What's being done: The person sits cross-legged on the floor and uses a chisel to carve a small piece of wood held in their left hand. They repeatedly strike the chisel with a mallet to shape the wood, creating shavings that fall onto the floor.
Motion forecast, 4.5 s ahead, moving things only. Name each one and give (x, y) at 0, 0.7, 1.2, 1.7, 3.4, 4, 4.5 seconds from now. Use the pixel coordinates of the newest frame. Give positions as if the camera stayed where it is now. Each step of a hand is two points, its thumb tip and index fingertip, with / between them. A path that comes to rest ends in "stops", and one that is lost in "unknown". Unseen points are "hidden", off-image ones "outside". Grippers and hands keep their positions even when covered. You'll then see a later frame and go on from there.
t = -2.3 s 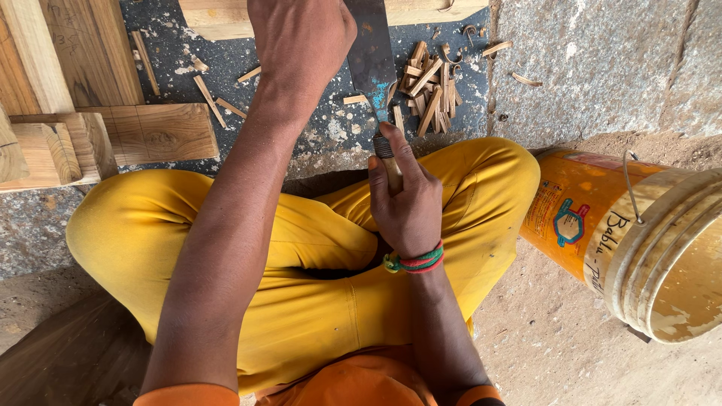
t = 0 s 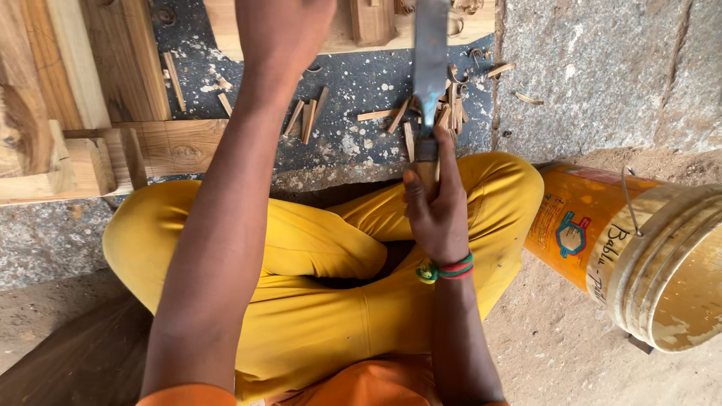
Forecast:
wide chisel with wooden handle: (428, 111) (399, 108) (392, 99) (382, 57) (380, 51) (433, 121) (414, 120)
left hand: outside (367, 44)/(373, 45) (381, 54)/(376, 40) (362, 5)/outside unknown
right hand: (406, 172)/(434, 126) (393, 169)/(410, 129) (380, 149)/(398, 107) (368, 111)/(387, 62) (372, 105)/(385, 60) (419, 175)/(431, 147) (407, 175)/(421, 144)

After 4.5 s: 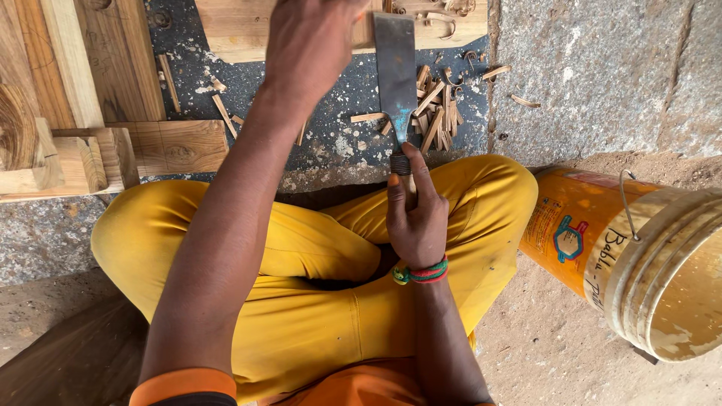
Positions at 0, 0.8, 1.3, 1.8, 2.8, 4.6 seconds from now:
wide chisel with wooden handle: (400, 120) (376, 112) (376, 112) (376, 113) (380, 111) (389, 107)
left hand: (335, 12)/outside (333, 23)/(331, 26) stops
right hand: (393, 176)/(409, 144) (375, 171)/(389, 138) (375, 171)/(389, 137) (375, 171)/(387, 137) (378, 164)/(389, 138) (391, 158)/(398, 134)

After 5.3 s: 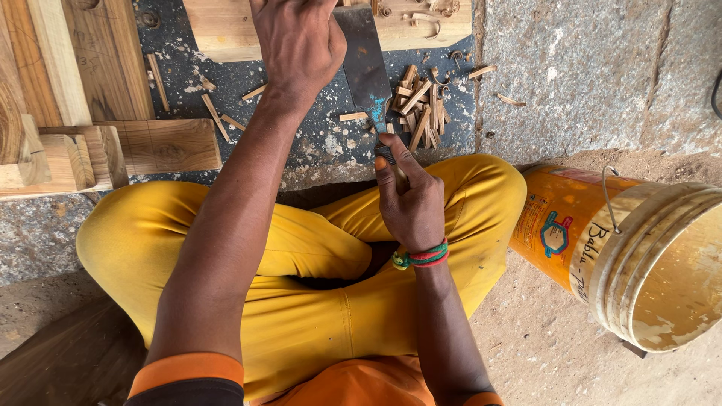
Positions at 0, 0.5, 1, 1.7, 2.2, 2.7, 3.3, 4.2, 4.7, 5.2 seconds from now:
wide chisel with wooden handle: (377, 111) (383, 119) (380, 116) (378, 113) (378, 110) (363, 91) (358, 71) (388, 113) (360, 60) (363, 55)
left hand: (319, 8)/outside (324, 14)/outside (323, 12)/outside (326, 11)/outside (326, 8)/(330, 1) (428, 79)/(459, 78) (433, 2)/(433, 11) (299, 7)/outside (339, 23)/(344, 12) (325, 18)/outside
right hand: (379, 161)/(387, 135) (383, 171)/(389, 142) (382, 169)/(388, 140) (380, 168)/(388, 139) (380, 165)/(386, 134) (369, 167)/(377, 133) (340, 106)/(351, 68) (383, 174)/(397, 138) (353, 128)/(364, 84) (362, 115)/(373, 77)

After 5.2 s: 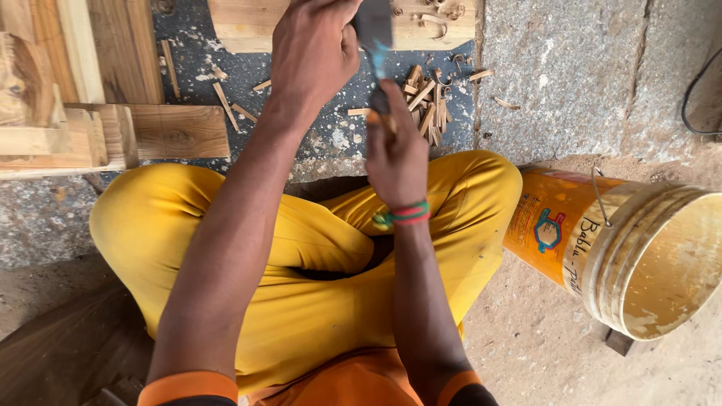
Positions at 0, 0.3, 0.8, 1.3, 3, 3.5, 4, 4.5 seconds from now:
wide chisel with wooden handle: (378, 56) (416, 117) (400, 114) (401, 113) (375, 65) (370, 45) (410, 120) (394, 113)
left hand: (340, 23)/(356, 0) (361, 17)/outside (349, 24)/(349, 8) (342, 24)/(343, 16) unknown
right hand: (374, 113)/(385, 78) (401, 164)/(413, 138) (389, 167)/(404, 137) (387, 166)/(403, 135) (370, 125)/(381, 82) (363, 105)/(373, 65) (398, 169)/(411, 143) (383, 171)/(400, 134)

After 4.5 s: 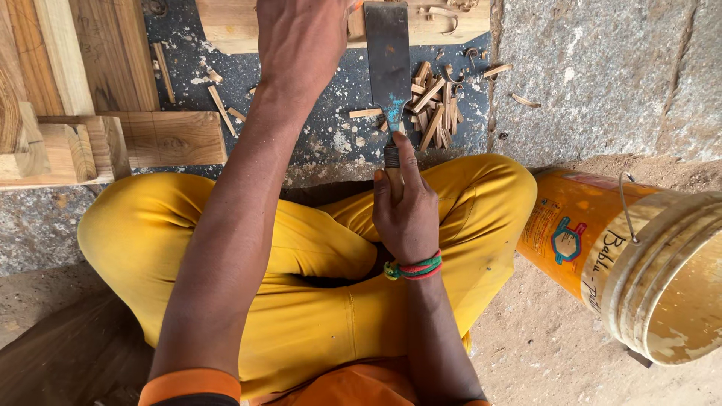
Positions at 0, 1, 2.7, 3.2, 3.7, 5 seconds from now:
wide chisel with wooden handle: (394, 111) (380, 107) (360, 70) (430, 124) (380, 100) (434, 106)
left hand: (334, 8)/outside (339, 13)/(339, 13) unknown
right hand: (381, 173)/(400, 134) (372, 172)/(387, 135) (352, 106)/(368, 65) (411, 173)/(428, 142) (371, 156)/(384, 118) (414, 157)/(427, 130)

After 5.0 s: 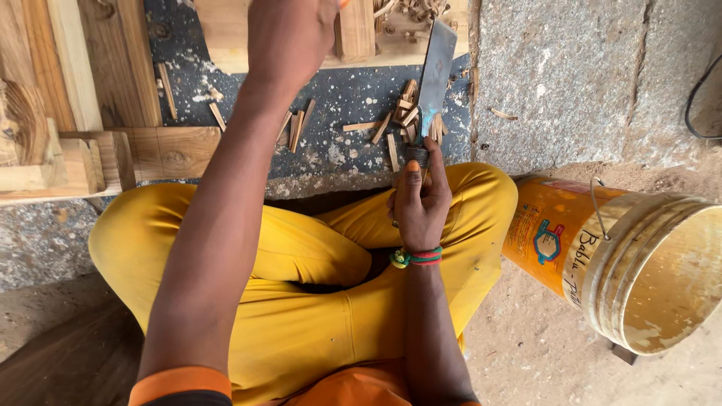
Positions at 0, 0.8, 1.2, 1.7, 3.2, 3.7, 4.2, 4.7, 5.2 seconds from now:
wide chisel with wooden handle: (426, 116) (547, 124) (539, 112) (533, 102) (503, 106) (503, 108) stops
thin carved wooden peg: hidden (277, 106) (279, 114) (281, 124) stops
small square wooden stick: hidden hidden hidden (385, 119) (384, 152) (379, 155) (389, 109) (384, 103) (379, 106)
left hand: outside (267, 113)/(273, 88) (346, 123)/(347, 128) (375, 129)/(380, 108) (372, 154)/(385, 142) (363, 143)/(383, 134) (383, 121)/(392, 102) (382, 115)/(392, 88) (376, 94)/(372, 66)
right hand: (411, 163)/(422, 139) (518, 169)/(539, 140) (513, 162)/(535, 132) (506, 156)/(525, 126) (487, 158)/(504, 131) (486, 159)/(501, 134) stops

